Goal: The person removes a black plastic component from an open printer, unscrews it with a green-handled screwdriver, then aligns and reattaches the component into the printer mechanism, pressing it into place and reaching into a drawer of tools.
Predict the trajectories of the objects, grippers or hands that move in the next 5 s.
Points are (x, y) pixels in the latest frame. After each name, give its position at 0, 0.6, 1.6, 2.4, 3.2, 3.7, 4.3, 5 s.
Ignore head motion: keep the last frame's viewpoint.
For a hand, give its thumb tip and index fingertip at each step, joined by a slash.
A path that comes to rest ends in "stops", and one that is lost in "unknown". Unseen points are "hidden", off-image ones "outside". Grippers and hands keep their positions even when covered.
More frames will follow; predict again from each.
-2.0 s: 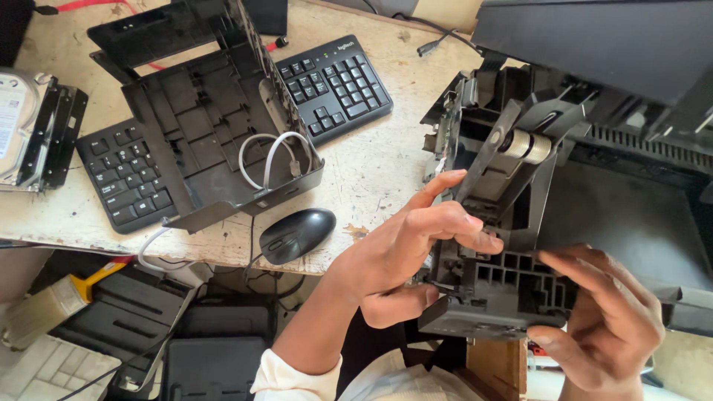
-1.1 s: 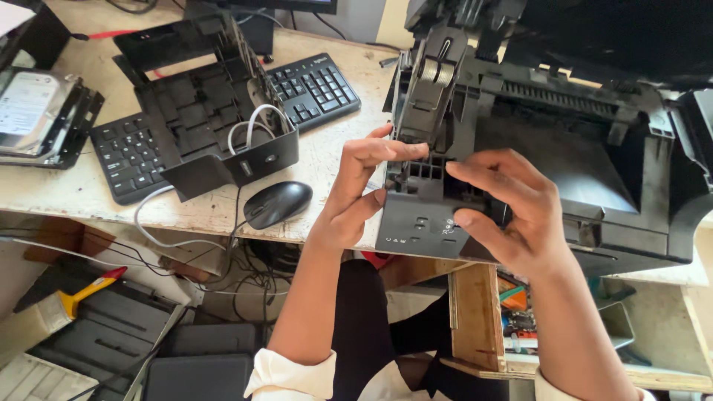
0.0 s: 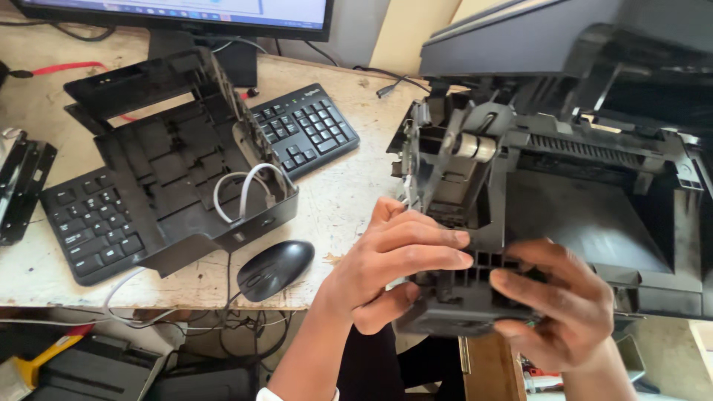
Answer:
black plastic printer control panel: (462, 296) (464, 298) (469, 291) (468, 292) (463, 299) (457, 302) (481, 272) (498, 239)
left hand: (404, 303)/(456, 257) (428, 321)/(454, 258) (417, 316)/(418, 228) (411, 289)/(424, 253) (408, 293)/(444, 248) (438, 295)/(451, 247) (445, 257)/(443, 200) (417, 235)/(430, 190)
right hand: (496, 321)/(502, 267) (486, 314)/(499, 247) (476, 315)/(503, 245) (506, 314)/(534, 255) (492, 307)/(486, 242) (496, 305)/(478, 239) (536, 397)/(496, 236) (580, 350)/(494, 211)

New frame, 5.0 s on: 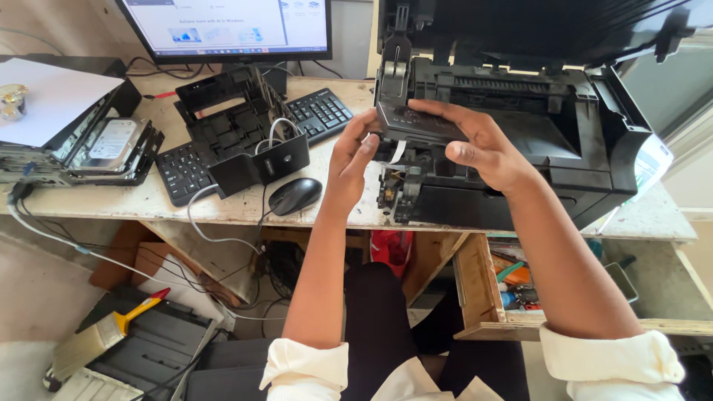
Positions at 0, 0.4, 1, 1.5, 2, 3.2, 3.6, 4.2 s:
black plastic printer control panel: (420, 125) (421, 120) (418, 124) (420, 125) (424, 128) (446, 156) (442, 179) (448, 242)
left hand: (376, 139)/(384, 113) (374, 132)/(382, 111) (372, 133)/(379, 109) (375, 136)/(381, 112) (380, 173)/(381, 118) (399, 182)/(390, 170) (400, 183)/(389, 171) (395, 192)/(385, 191)
right hand: (449, 151)/(414, 107) (446, 147)/(420, 103) (450, 142)/(415, 108) (453, 144)/(418, 109) (456, 151)/(419, 112) (466, 189)/(460, 131) (443, 220)/(460, 157) (461, 252)/(458, 242)

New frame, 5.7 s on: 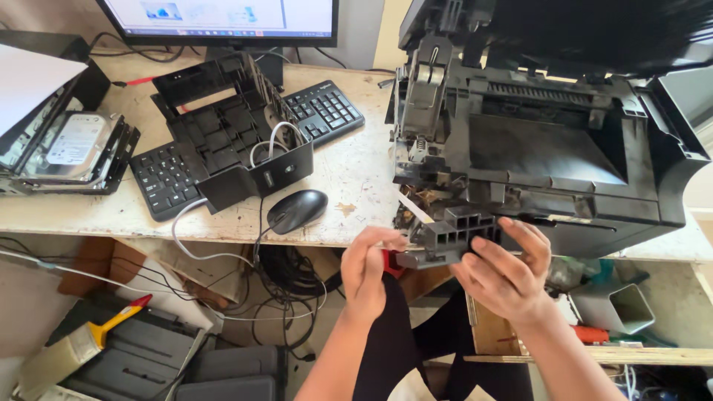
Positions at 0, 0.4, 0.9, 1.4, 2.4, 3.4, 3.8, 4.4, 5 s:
black plastic printer control panel: (448, 239) (378, 265) (359, 264) (417, 238) (433, 170) (416, 167) (424, 161) stops
left hand: (395, 255)/(400, 231) (402, 271)/(344, 217) (384, 298)/(346, 211) (459, 266)/(379, 206) (481, 187)/(388, 127) (431, 177)/(405, 132) (450, 176)/(415, 131) (443, 179)/(406, 132) (441, 186)/(410, 135)
right hand: (453, 253)/(463, 257) (413, 299)/(395, 309) (385, 258)/(378, 234) (431, 229)/(427, 204) (448, 186)/(451, 171) (426, 181)/(437, 171) (434, 176)/(440, 167) stops

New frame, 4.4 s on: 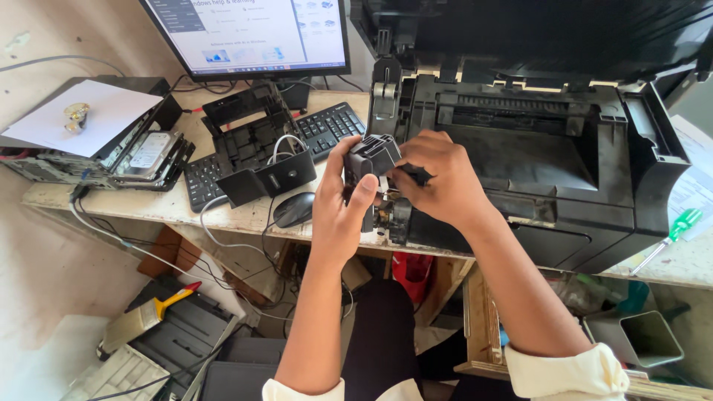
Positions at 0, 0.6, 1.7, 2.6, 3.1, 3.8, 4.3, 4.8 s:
black plastic printer control panel: (371, 163) (375, 166) (372, 167) (365, 173) (367, 166) (398, 136) (393, 155) (396, 160)
left hand: (374, 175)/(361, 139) (372, 180)/(364, 141) (375, 179)/(355, 140) (370, 193)/(343, 149) (380, 174)/(340, 132) (412, 128)/(359, 113) (339, 158)/(331, 135) (384, 191)/(354, 172)
right hand: (396, 178)/(393, 168) (395, 181)/(396, 168) (396, 196)/(392, 164) (391, 186)/(392, 170) (391, 183)/(395, 168) (395, 160)/(422, 138) (416, 153)/(410, 124) (417, 163)/(420, 134)

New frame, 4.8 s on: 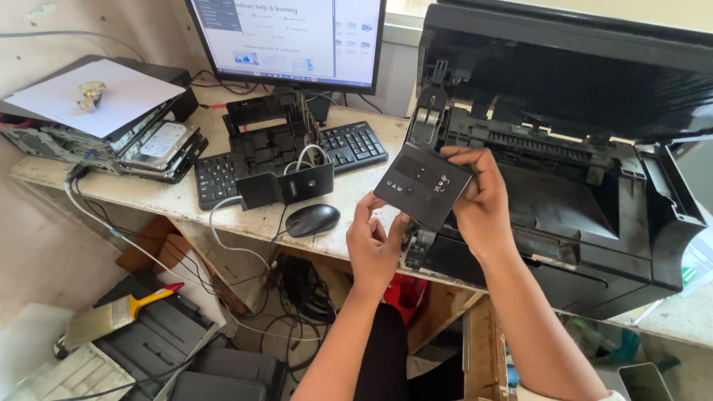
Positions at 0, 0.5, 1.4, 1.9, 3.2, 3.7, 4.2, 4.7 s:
black plastic printer control panel: (423, 186) (411, 192) (407, 203) (421, 185) (423, 219) (429, 227) (433, 235) (429, 230)
left hand: (408, 215)/(379, 192) (404, 210)/(396, 191) (398, 215)/(392, 202) (406, 213)/(384, 205) (410, 239)/(415, 211) (410, 231)/(386, 213) (414, 251)/(388, 223) (401, 239)/(387, 214)
right hand: (443, 192)/(452, 165) (434, 197)/(444, 169) (427, 200)/(437, 179) (429, 187)/(438, 161) (437, 257)/(441, 190) (432, 249)/(446, 204) (435, 258)/(441, 209) (432, 246)/(442, 198)

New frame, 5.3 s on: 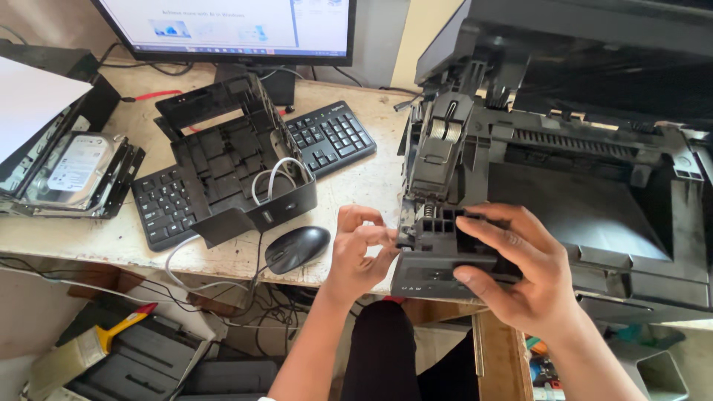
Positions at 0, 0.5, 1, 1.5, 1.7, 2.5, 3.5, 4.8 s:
black plastic printer control panel: (443, 256) (444, 264) (437, 261) (418, 258) (415, 254) (416, 254) (415, 259) (450, 273)
left hand: (400, 243)/(390, 236) (390, 265)/(379, 224) (418, 270)/(400, 216) (385, 255)/(361, 234) (373, 246)/(355, 227) (371, 242)/(359, 231) (366, 238)/(359, 228) (417, 290)/(430, 272)
right hand: (457, 271)/(465, 219) (450, 277)/(473, 212) (477, 289)/(461, 208) (478, 230)/(461, 210) (472, 228)/(455, 206) (458, 238)/(455, 205) (465, 233)/(461, 216) (471, 314)/(477, 243)

